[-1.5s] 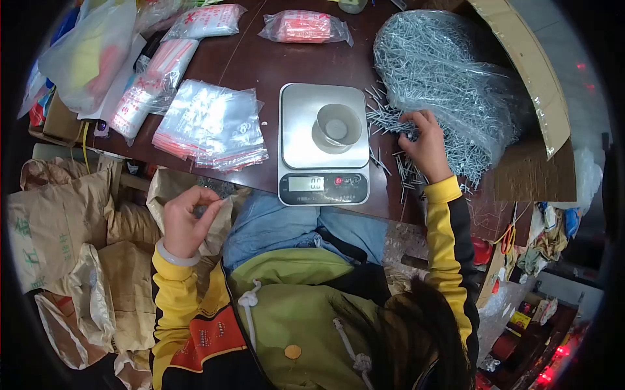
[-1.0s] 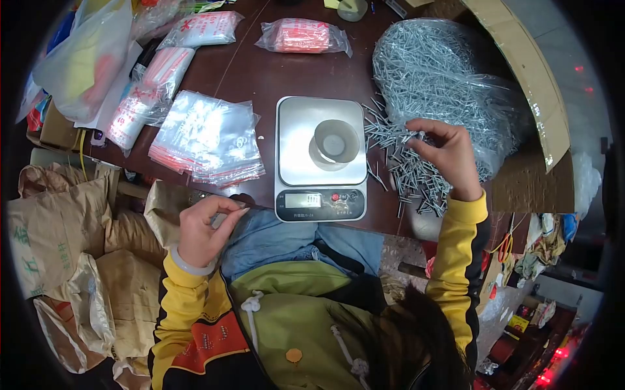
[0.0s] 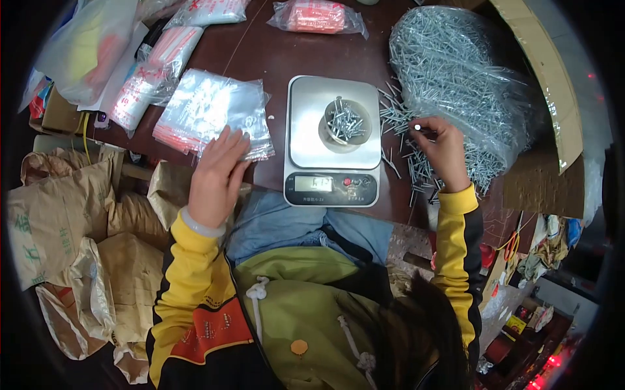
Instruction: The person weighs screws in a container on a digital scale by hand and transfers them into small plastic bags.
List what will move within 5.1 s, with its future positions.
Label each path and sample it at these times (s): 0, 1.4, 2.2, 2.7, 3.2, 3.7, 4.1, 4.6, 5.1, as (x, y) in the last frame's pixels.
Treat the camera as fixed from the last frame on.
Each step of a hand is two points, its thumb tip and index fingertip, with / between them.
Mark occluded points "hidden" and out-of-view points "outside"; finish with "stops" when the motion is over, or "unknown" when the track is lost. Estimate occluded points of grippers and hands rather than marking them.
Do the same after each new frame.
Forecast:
small clear zip bag: (232, 125) (254, 123) (330, 277) (316, 263) (201, 240) hidden hidden hidden hidden
left hand: (238, 160)/(246, 147) (232, 143)/(246, 124) (321, 305)/(328, 289) (304, 263)/(284, 263) (195, 247)/(188, 257) (275, 340)/(284, 334) (299, 322)/(291, 304) (300, 323)/(292, 307) (308, 324)/(296, 313)
right hand: (414, 134)/(414, 124) (417, 131)/(415, 122) (336, 289)/(339, 274) (340, 259)/(337, 251) (357, 314)/(352, 304) (337, 325)/(329, 305) (314, 322)/(311, 303) (318, 322)/(313, 303) (319, 324)/(313, 307)

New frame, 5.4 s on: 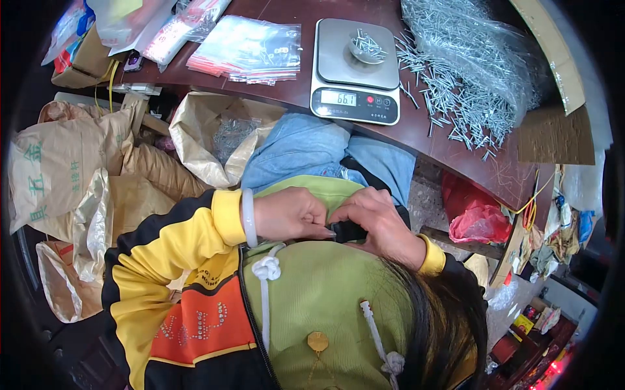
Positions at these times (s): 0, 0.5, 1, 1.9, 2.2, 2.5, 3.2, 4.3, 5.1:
small clear zip bag: hidden hidden hidden (182, 266) (187, 268) (186, 264) (248, 125) (315, 100) (328, 138)
pinch of silver screws: hidden hidden hidden hidden hidden hidden hidden (433, 116) (383, 56)
left hand: (333, 236)/(312, 239) (321, 235)/(303, 242) (297, 235)/(285, 243) (249, 248)/(254, 232) (249, 252)/(251, 240) (238, 253)/(241, 247) (250, 122)/(251, 117) (333, 129)/(342, 78) (341, 163)/(362, 141)
right hand: (343, 247)/(336, 221) (342, 249)/(333, 221) (337, 249)/(328, 218) (348, 236)/(345, 209) (358, 233)/(353, 202) (401, 212)/(400, 186) (421, 193)/(434, 197) (413, 99)/(413, 78) (396, 42)/(396, 29)

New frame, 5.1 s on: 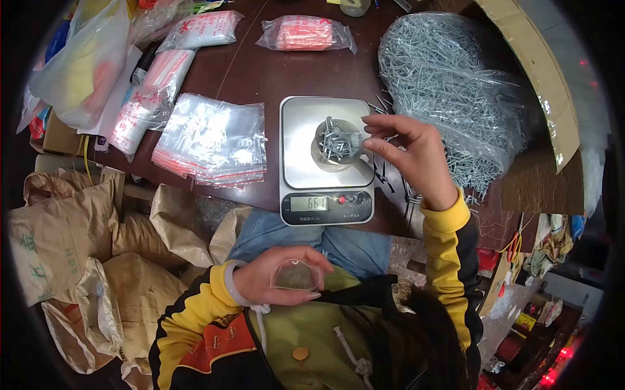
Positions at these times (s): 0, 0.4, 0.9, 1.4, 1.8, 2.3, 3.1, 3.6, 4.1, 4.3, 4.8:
small translucent plastic cup: (337, 145) (337, 145) (337, 145) (337, 145) (337, 145) (337, 145) (337, 145) (337, 145) (346, 155) (346, 179) (345, 146)
small clear zip bag: (296, 275) (241, 227) (236, 223) (250, 226) (256, 227) (240, 223) (285, 277) (276, 246) (291, 205) (315, 193) (308, 200)
bunch of silver screws: (337, 144) (337, 144) (337, 144) (337, 144) (337, 144) (337, 144) (337, 144) (337, 144) (342, 152) (334, 184) (304, 203)
pinch of silver screws: (355, 142) (343, 142) hidden hidden hidden hidden hidden hidden hidden hidden hidden
left hand: (308, 301)/(329, 272) (256, 239)/(265, 204) (255, 233)/(255, 194) (269, 231)/(268, 201) (273, 235)/(273, 206) (261, 229)/(258, 198) (298, 290)/(308, 247) (294, 265)/(294, 217) (313, 225)/(309, 172) (341, 212)/(334, 158) (332, 221)/(328, 167)
right hand: (369, 144)/(369, 123) (396, 181)/(404, 173) (394, 161)/(401, 161) (353, 150)/(358, 130) (356, 145)/(355, 137) (401, 134)/(398, 121) (300, 294)/(288, 283) (341, 246)/(323, 196) (344, 181)/(346, 126) (345, 203)/(324, 163) (345, 173)/(355, 121)

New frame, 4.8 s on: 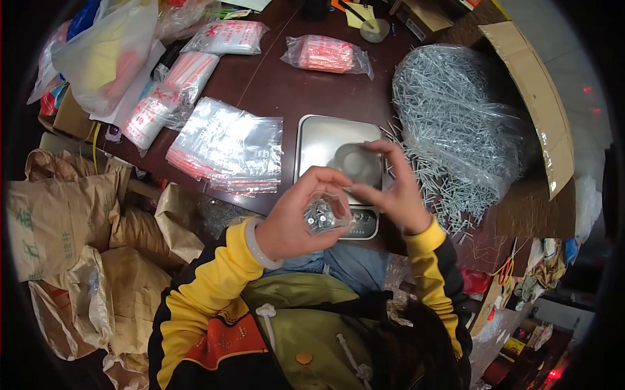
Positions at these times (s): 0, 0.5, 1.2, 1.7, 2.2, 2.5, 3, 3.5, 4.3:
small clear zip bag: (325, 213) (331, 241) (328, 233) (346, 235) (335, 244) (254, 240) hidden hidden hidden
bunch of silver screws: (321, 215) (331, 241) (332, 232) (332, 234) (333, 236) (261, 241) hidden hidden hidden
bunch of silver screws: hidden hidden hidden hidden hidden hidden hidden (441, 185) (440, 167)
left hand: (344, 233)/(347, 184) (342, 269)/(362, 219) (337, 246)/(347, 214) (336, 241)/(339, 233) (299, 252)/(292, 246) (224, 252)/(213, 249) (224, 226)/(219, 222) (245, 227)/(241, 225) (251, 232)/(248, 228)
right hand: (357, 191)/(370, 144) (351, 253)/(341, 247) (365, 234)/(369, 232) (343, 242)/(361, 239) (353, 274)/(371, 262) (404, 192)/(409, 168) (417, 183)/(425, 170) (416, 186)/(441, 170) (442, 171)/(441, 158)

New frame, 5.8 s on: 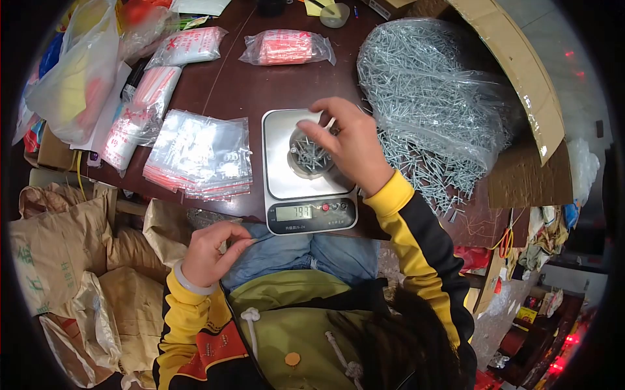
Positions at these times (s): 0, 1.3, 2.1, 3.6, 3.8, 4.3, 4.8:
small clear zip bag: (213, 151) (238, 167) (239, 161) (290, 257) (289, 256) (291, 257) (297, 261)
left hand: (245, 242)/(244, 238) (225, 189)/(231, 177) (221, 185)/(227, 173) (302, 285)/(295, 265) (302, 284)/(294, 266) (304, 285)/(294, 267) (305, 287)/(299, 269)
right hand: (300, 128)/(316, 110) (349, 161)/(347, 143) (387, 181)/(384, 176) (325, 151)/(319, 146) (324, 151)/(318, 146) (333, 146)/(325, 141) (351, 144)/(344, 138)

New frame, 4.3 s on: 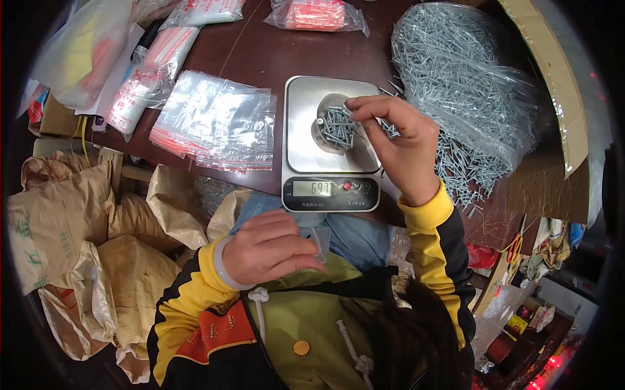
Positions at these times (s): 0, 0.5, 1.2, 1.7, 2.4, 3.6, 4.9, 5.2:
small translucent plastic cup: (337, 124) (337, 124) (337, 124) (337, 124) (337, 124) (360, 117) (349, 122) (349, 122)
small clear zip bag: (314, 244) (321, 249) (325, 250) (339, 247) (270, 181) (315, 155) (276, 199) (208, 206)
bunch of silver screws: (337, 126) (337, 126) (337, 126) (337, 126) (337, 126) (312, 162) (280, 197) hidden
left hand: (318, 271)/(311, 251) (319, 274)/(316, 254) (320, 277)/(324, 253) (325, 271)/(334, 243) (259, 222)/(249, 219) (304, 176)/(306, 168) (240, 222)/(241, 216) (178, 203)/(178, 198)
right hand: (366, 120)/(359, 113) (387, 120)/(380, 113) (400, 160)/(402, 150) (344, 240)/(341, 219) (353, 160)/(377, 93) (368, 149)/(377, 96) (367, 210)/(373, 176) (405, 144)/(436, 115)

